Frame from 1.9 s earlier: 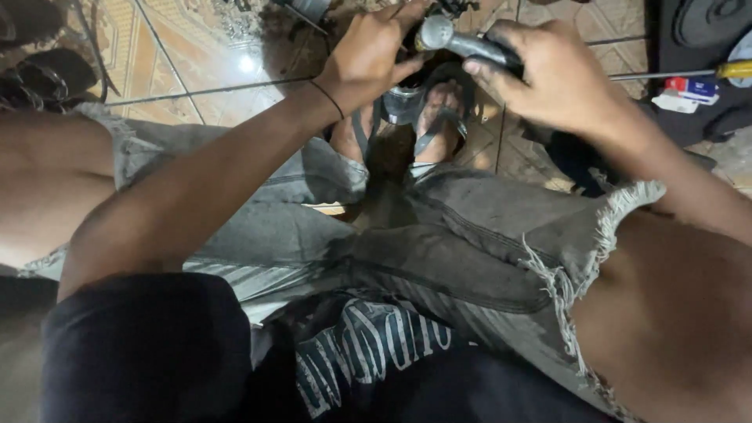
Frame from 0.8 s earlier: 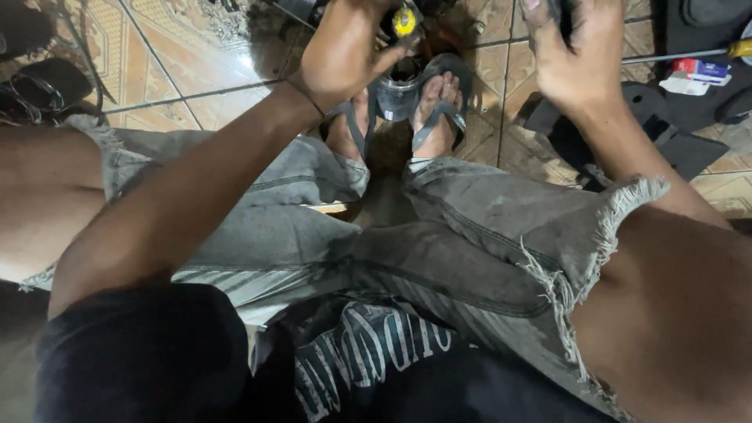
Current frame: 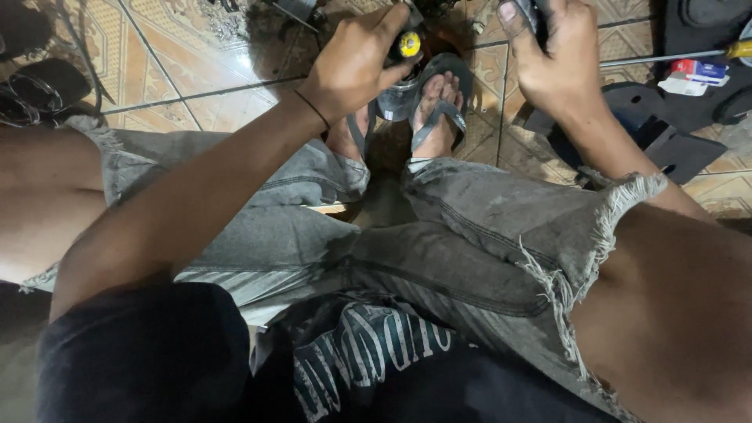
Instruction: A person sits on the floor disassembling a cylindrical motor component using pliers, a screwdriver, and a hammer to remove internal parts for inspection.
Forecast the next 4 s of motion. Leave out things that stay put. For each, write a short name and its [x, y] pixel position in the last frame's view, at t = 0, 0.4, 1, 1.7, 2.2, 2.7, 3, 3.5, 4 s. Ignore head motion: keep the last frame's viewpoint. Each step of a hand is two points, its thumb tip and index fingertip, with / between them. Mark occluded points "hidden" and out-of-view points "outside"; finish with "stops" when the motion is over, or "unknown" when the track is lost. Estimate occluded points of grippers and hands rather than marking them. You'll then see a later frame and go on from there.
metal hammer with dark grip: [532, 14] [523, 12] [508, 9] [502, 20] [487, 21] [455, 27] [455, 25] [488, 28] [488, 36]
screwdriver with yellow and black handle: [408, 46] [409, 42] [409, 46] [405, 48] [407, 39] [410, 36] [408, 36] [414, 43] [429, 41]
left hand: [401, 63]/[404, 3] [403, 62]/[404, 6] [402, 64]/[405, 12] [407, 61]/[404, 13] [408, 53]/outside [410, 50]/[404, 7] [410, 48]/[401, 14] [413, 64]/[410, 17] [429, 63]/[421, 17]
right hand: [506, 10]/[509, 4] [501, 14]/[503, 9] [500, 20]/[504, 20] [495, 30]/[503, 34] [483, 38]/[497, 42] [465, 45]/[476, 46] [458, 39]/[474, 40] [485, 50]/[504, 66] [501, 65]/[499, 64]

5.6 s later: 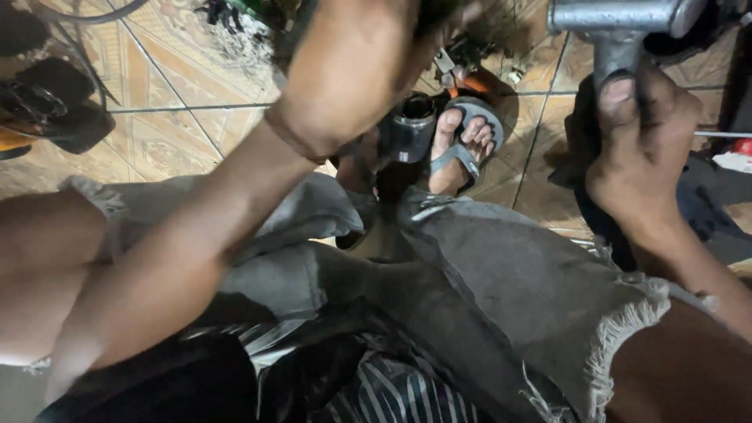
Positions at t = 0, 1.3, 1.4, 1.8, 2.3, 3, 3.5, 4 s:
metal hammer with dark grip: [619, 56] [574, 56] [571, 61] [500, 78] [494, 72] [489, 49] [503, 53] [704, 10]
screwdriver with yellow and black handle: hidden [447, 71] [446, 70] [443, 74] [437, 68] [431, 51] [436, 55] [454, 40]
right hand: [615, 81]/[598, 111] [574, 80]/[573, 99] [567, 86]/[565, 105] [532, 105]/[527, 110] [525, 100]/[520, 102] [523, 89]/[508, 68] [521, 82]/[529, 102] [696, 53]/[665, 76]

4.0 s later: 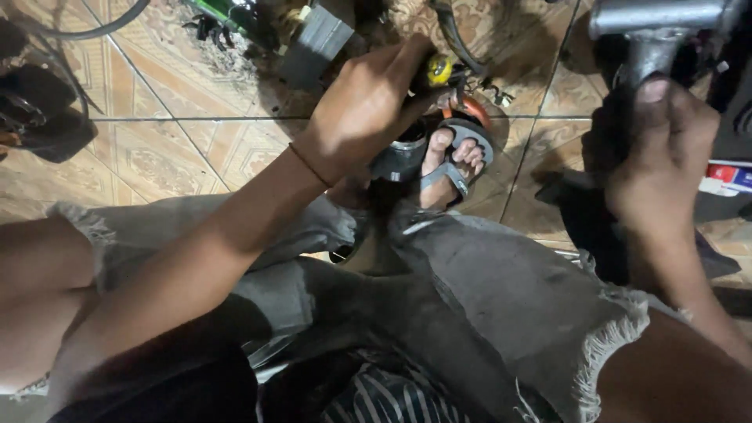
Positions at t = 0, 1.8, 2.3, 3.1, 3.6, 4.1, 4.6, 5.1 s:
metal hammer with dark grip: [652, 56] [580, 80] [536, 77] [512, 156] stops
screwdriver with yellow and black handle: [436, 72] hidden [409, 27] [409, 27] [409, 27] [409, 27] [409, 27] hidden
dark cylindrical motor housing: [401, 155] [401, 155] [400, 149] [320, 91] hidden hidden hidden hidden
orange-handled long-nose pliers: [461, 99] [461, 99] [461, 99] [447, 100] [413, 206] outside hidden hidden
right hand: [648, 92]/[623, 111] [585, 93]/[570, 127] [525, 80]/[553, 72] [464, 82]/[472, 78] [516, 137]/[523, 123] [563, 152]/[561, 134] unknown

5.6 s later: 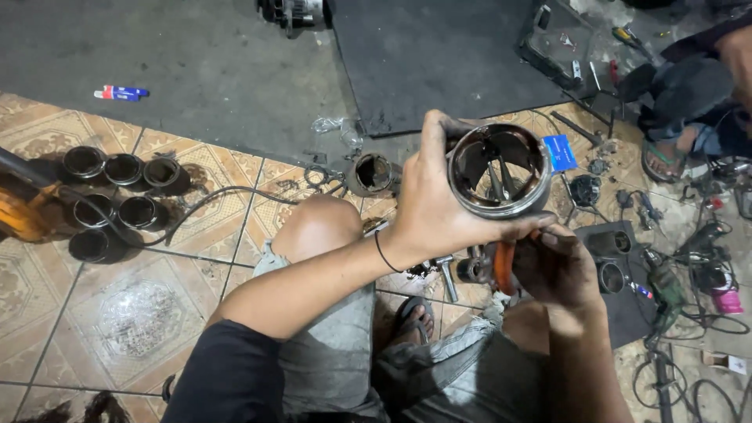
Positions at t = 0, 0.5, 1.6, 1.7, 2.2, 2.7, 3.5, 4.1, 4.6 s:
dark cylindrical motor housing: [498, 169] [519, 180] [516, 189] [519, 192] [514, 192] [518, 199] [516, 201] [509, 201] [504, 193]
orange-handled long-nose pliers: [508, 233] [513, 238] [512, 241] [514, 243] [510, 241] [511, 247] [508, 248] [516, 249] [516, 244]
left hand: [535, 218]/[469, 126] [549, 236]/[488, 139] [545, 244]/[496, 145] [546, 246]/[499, 148] [541, 249]/[500, 147] [541, 254]/[504, 150] [539, 253]/[501, 156] [525, 258]/[488, 160] [532, 249]/[491, 149]
right hand: [549, 238]/[518, 233] [554, 235]/[527, 214] [530, 278]/[535, 255] [556, 254]/[533, 256] [549, 258]/[521, 251] [541, 273]/[521, 264] [553, 265]/[528, 256] [545, 270]/[517, 260] [557, 270]/[540, 249]

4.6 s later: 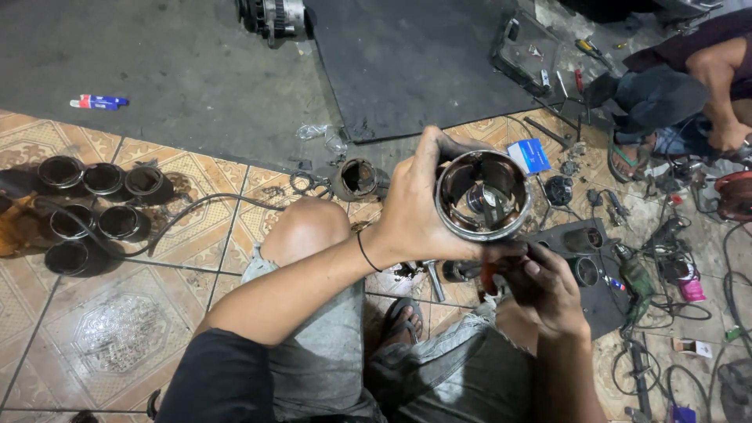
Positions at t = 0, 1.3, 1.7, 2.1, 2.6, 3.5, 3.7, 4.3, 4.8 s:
dark cylindrical motor housing: [483, 195] [489, 211] [489, 213] [484, 209] [485, 208] [491, 211] [490, 214] [491, 219] [493, 223]
left hand: [509, 247]/[469, 153] [517, 260]/[479, 172] [513, 259]/[478, 174] [505, 257]/[472, 166] [515, 257]/[474, 164] [514, 261]/[477, 174] [516, 261]/[478, 175] [518, 267]/[481, 178] [517, 269]/[479, 179]
right hand: [531, 268]/[515, 249] [519, 289]/[526, 248] [535, 272]/[520, 251] [506, 270]/[489, 255] [516, 276]/[501, 259] [492, 285]/[494, 271] [493, 288]/[510, 261] [518, 278]/[497, 254] [496, 263]/[480, 274]

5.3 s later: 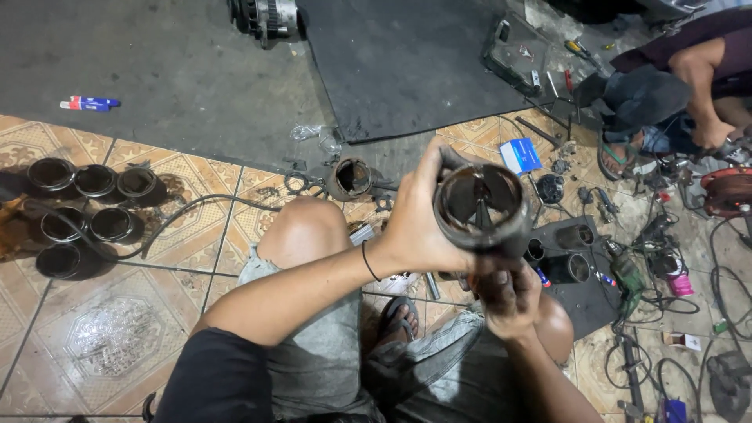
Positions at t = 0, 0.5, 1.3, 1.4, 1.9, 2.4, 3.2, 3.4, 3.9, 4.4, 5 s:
dark cylindrical motor housing: [482, 209] [422, 145] [420, 152] [419, 153] [425, 170] [410, 150] [414, 158] [392, 133] [387, 135] [407, 159] [406, 152]
orange-handled long-nose pliers: [483, 244] [453, 241] [450, 236] [446, 237] [441, 244] [421, 244] [433, 234] [414, 245] [444, 236] [434, 236] [432, 242]
left hand: [508, 259]/[467, 165] [412, 125]/[421, 120] [411, 132]/[423, 131] [410, 133]/[422, 131] [427, 156]/[432, 155] [398, 129]/[405, 119] [418, 152]/[417, 134] [389, 119]/[389, 104] [368, 106]/[395, 108] [398, 149]/[413, 133] [390, 131]/[421, 128]
right hand: [498, 273]/[475, 274] [467, 255]/[454, 259] [477, 252]/[467, 250] [474, 251]/[458, 242] [461, 246]/[446, 237] [429, 269]/[423, 267] [441, 247]/[430, 247] [422, 265]/[422, 265] [457, 258]/[446, 254] [449, 246]/[441, 253] [443, 253]/[429, 248]

